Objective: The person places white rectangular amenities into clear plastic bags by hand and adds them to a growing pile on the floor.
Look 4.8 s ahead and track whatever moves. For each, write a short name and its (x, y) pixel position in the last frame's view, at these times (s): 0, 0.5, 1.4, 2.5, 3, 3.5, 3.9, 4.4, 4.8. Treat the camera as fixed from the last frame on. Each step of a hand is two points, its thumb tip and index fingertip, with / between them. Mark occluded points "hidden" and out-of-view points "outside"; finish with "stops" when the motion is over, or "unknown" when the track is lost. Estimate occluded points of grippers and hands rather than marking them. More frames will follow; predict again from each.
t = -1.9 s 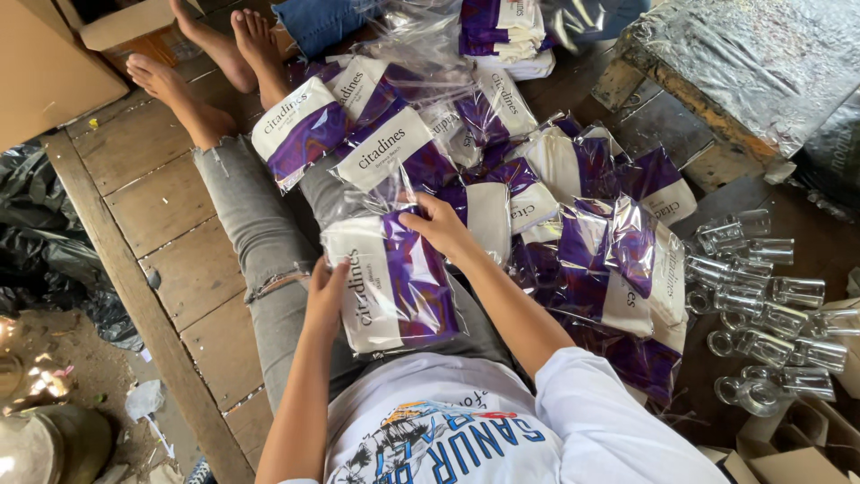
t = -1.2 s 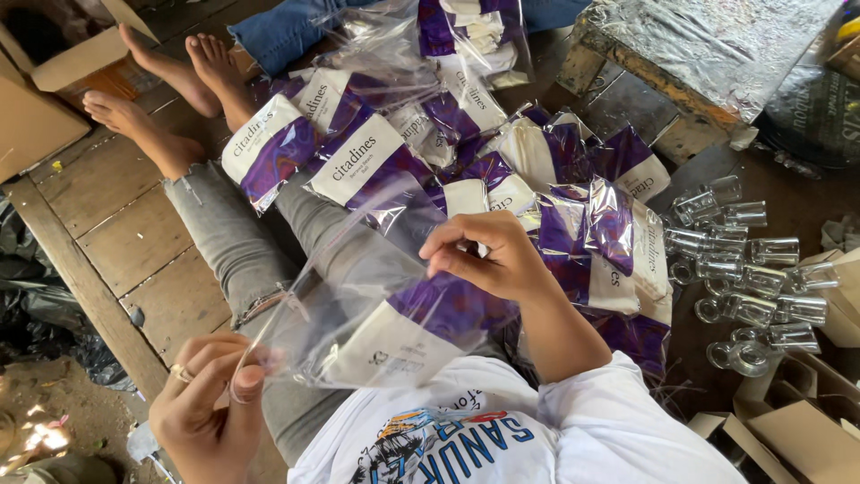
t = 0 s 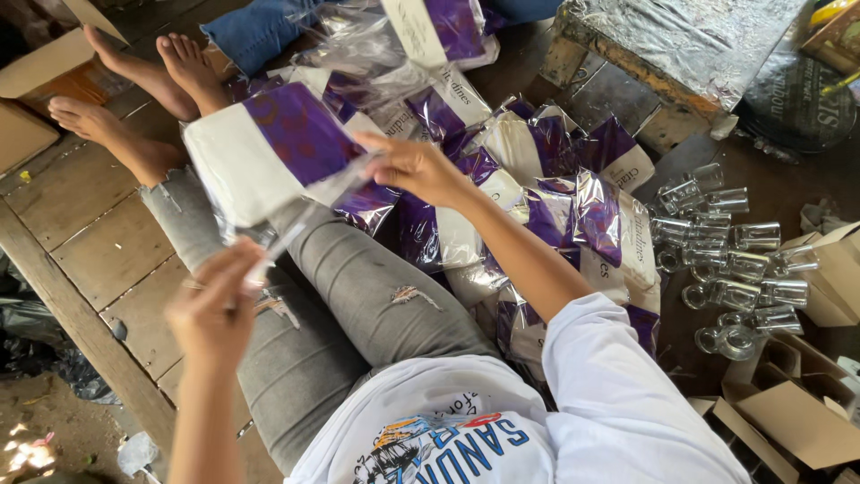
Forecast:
white and purple Citadines pouch in clear plastic bag: (273, 152) (323, 220) (321, 222) (320, 225) (317, 229) (314, 230) (310, 234) (309, 233) (324, 239)
left hand: (255, 272)/(255, 259) (344, 321)/(346, 307) (338, 318)/(306, 309) (338, 321)/(330, 312) (340, 325)/(322, 312) (349, 340)/(318, 322) (348, 364)/(313, 326) (336, 320)/(333, 324) (313, 325)/(311, 327)
right hand: (373, 175)/(362, 179) (405, 217)/(394, 216) (341, 319)/(344, 313) (352, 338)/(353, 330) (478, 263)/(480, 255) (616, 167)/(652, 173) (439, 222)/(435, 221) (398, 270)/(400, 262) (412, 258)/(410, 259)

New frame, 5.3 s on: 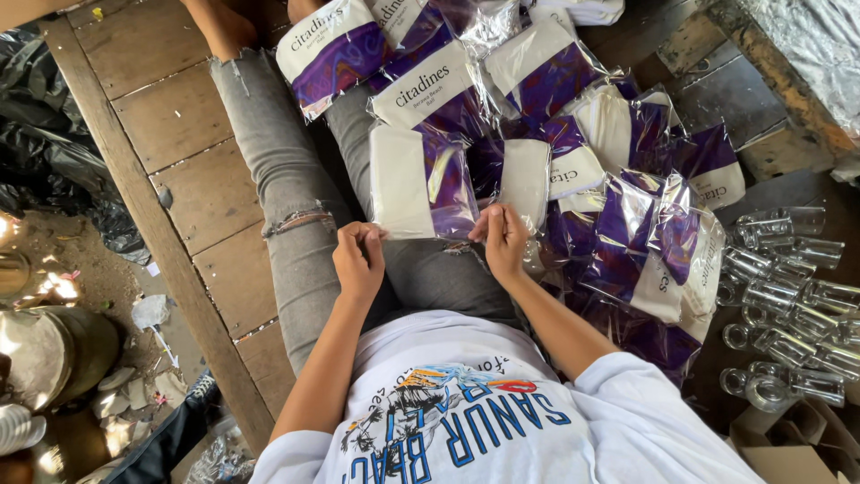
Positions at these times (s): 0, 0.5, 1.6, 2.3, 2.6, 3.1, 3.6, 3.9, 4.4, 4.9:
white and purple Citadines pouch in clear plastic bag: (422, 184) (422, 200) (426, 214) (427, 227) (477, 205) (810, 139) (675, 186) stops
white and purple Citadines pouch in clear plastic bag: (433, 97) (433, 97) (433, 97) (433, 97) (433, 97) (433, 97) (433, 97) (443, 102) (423, 226) (434, 216)
left hand: (374, 229)/(370, 232) (376, 228)/(372, 229) (392, 234)/(390, 242) (382, 246)/(380, 253) (379, 241)/(381, 247) (379, 229)/(382, 226) (377, 227)/(384, 224) (377, 229)/(382, 224) (372, 230)/(359, 207) (381, 242)/(368, 210)
right hand: (496, 207)/(480, 218) (487, 208)/(482, 223) (405, 269)/(395, 240) (486, 217)/(482, 230) (542, 198)/(523, 202) (706, 183)/(721, 206) (485, 169)/(481, 163) (455, 141)/(449, 138) (486, 253)/(478, 275) (497, 168)/(497, 179)

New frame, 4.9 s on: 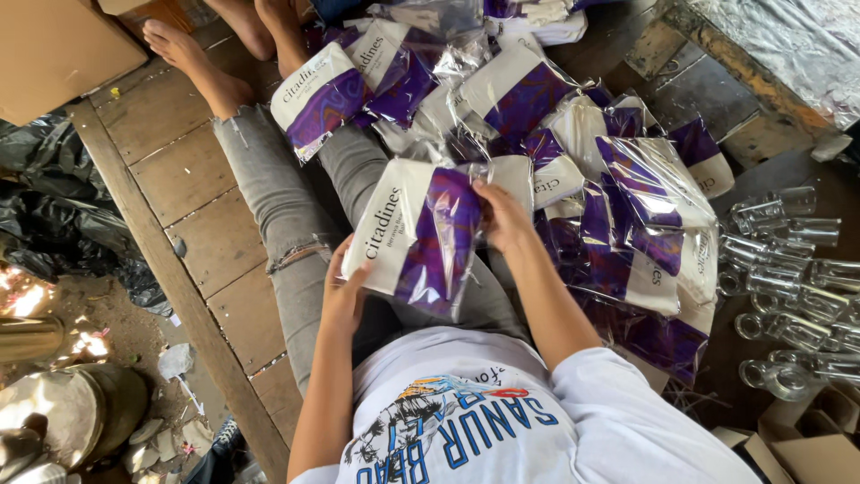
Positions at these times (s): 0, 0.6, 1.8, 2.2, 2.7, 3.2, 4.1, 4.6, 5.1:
white and purple Citadines pouch in clear plastic bag: (415, 234) (451, 279) (401, 202) (398, 204) (399, 205) (402, 201) (404, 206) (398, 209) (394, 212)
left hand: (370, 264)/(357, 236) (371, 280)/(370, 274) (377, 300)/(381, 300) (386, 293)/(383, 293) (385, 288)/(381, 293) (379, 293)/(374, 297) (360, 298)/(362, 279) (368, 291)/(367, 280) (367, 288)/(368, 278)
right hand: (471, 183)/(475, 194) (531, 242)/(523, 248) (490, 228)/(476, 234) (394, 299)/(391, 297) (399, 301)/(402, 297) (484, 310)/(490, 309) (500, 276)/(514, 269) (485, 282)/(472, 268) (451, 291)/(443, 279)

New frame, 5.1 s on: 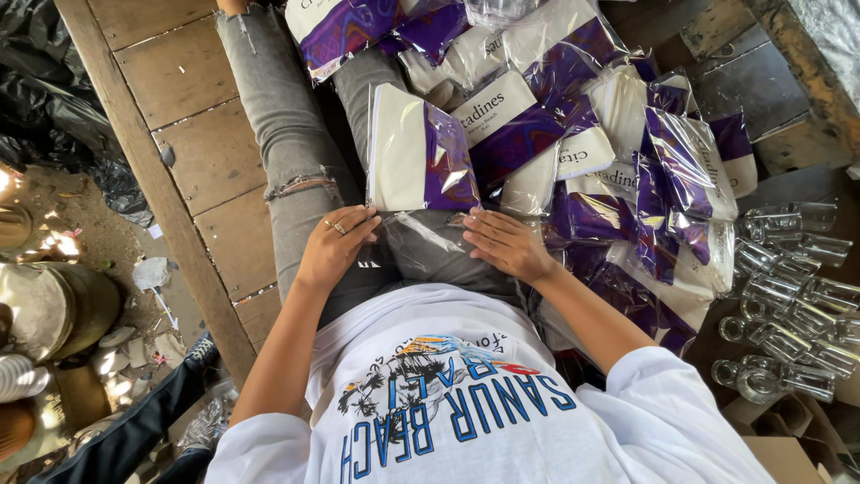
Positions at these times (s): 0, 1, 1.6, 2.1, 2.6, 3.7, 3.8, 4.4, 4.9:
white and purple Citadines pouch in clear plastic bag: (421, 155) (431, 169) (440, 185) (434, 186) (437, 188) (451, 205) (448, 206) (448, 211) (473, 179)
left hand: (376, 233)/(379, 222) (381, 210)/(383, 203) (385, 200)/(382, 209) (373, 200)/(370, 211) (393, 201)/(391, 203) (425, 243)/(429, 242) (425, 248)/(425, 250) (415, 232)/(421, 229) (422, 228)/(417, 221)
right hand: (467, 250)/(461, 236) (493, 201)/(481, 206) (494, 199)/(488, 212) (504, 218)/(505, 222) (416, 242)/(416, 206) (425, 266)/(413, 232) (429, 268)/(417, 234) (446, 267)/(442, 221) (471, 214)/(467, 176)

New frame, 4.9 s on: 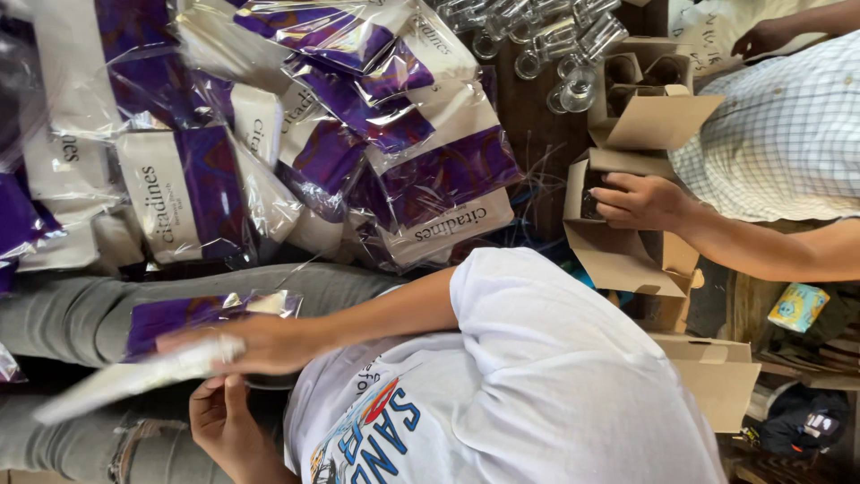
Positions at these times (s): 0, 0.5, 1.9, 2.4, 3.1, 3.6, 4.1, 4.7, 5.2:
white and purple Citadines pouch in clear plastic bag: (161, 356) (348, 52) (331, 53) stops
white and purple Citadines pouch in clear plastic bag: (183, 195) (183, 195) (162, 197) (236, 348) (127, 475) (145, 428) outside (44, 351) (59, 344)
left hand: (230, 379)/(220, 381) (186, 408)/(173, 416) (172, 453)/(111, 470) (158, 390)/(126, 389) outside outside outside (207, 422)/(208, 421) (195, 407)/(141, 407)
right hand: (210, 369)/(165, 347) (335, 54)/outside (192, 220)/(181, 222) (211, 345)/(204, 341) (93, 415)/(17, 397) outside (89, 306)/(79, 307) (181, 324)/(171, 332) (244, 396)/(248, 382)

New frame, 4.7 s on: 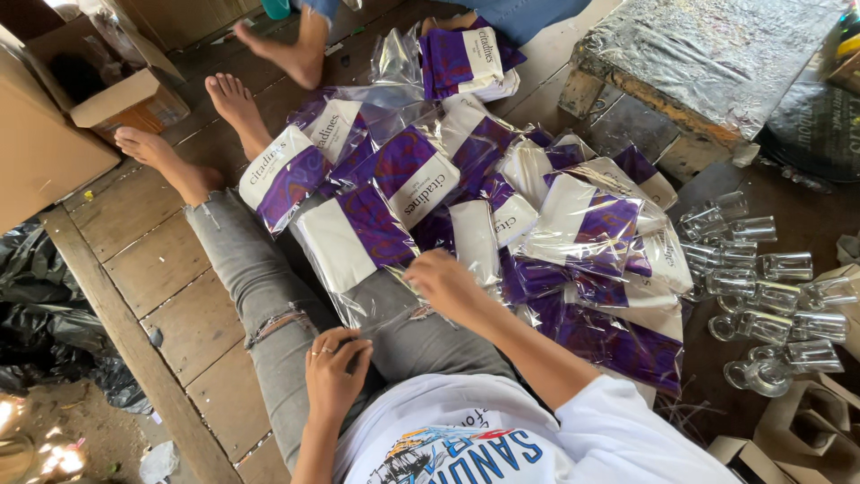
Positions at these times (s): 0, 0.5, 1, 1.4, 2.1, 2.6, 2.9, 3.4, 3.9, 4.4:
white and purple Citadines pouch in clear plastic bag: (353, 238) (345, 242) (341, 243) (338, 247) (344, 248) (336, 252) (343, 249) (343, 252) (348, 256) (358, 254)
left hand: (366, 347)/(368, 347) (351, 336)/(324, 308) (360, 345)/(337, 318) (355, 355)/(336, 317) (343, 332)/(350, 334) (352, 343)/(349, 347) (357, 343)/(353, 343) (354, 345)/(349, 347) (351, 357)/(340, 335) (329, 357)/(323, 319)
right hand: (417, 282)/(408, 282) (392, 354)/(398, 349) (356, 337)/(358, 337) (353, 351)/(358, 349) (376, 366)/(382, 361) (367, 344)/(368, 342) (351, 352)/(365, 353) (445, 339)/(449, 331) (612, 247)/(603, 221) (506, 258)/(506, 223)

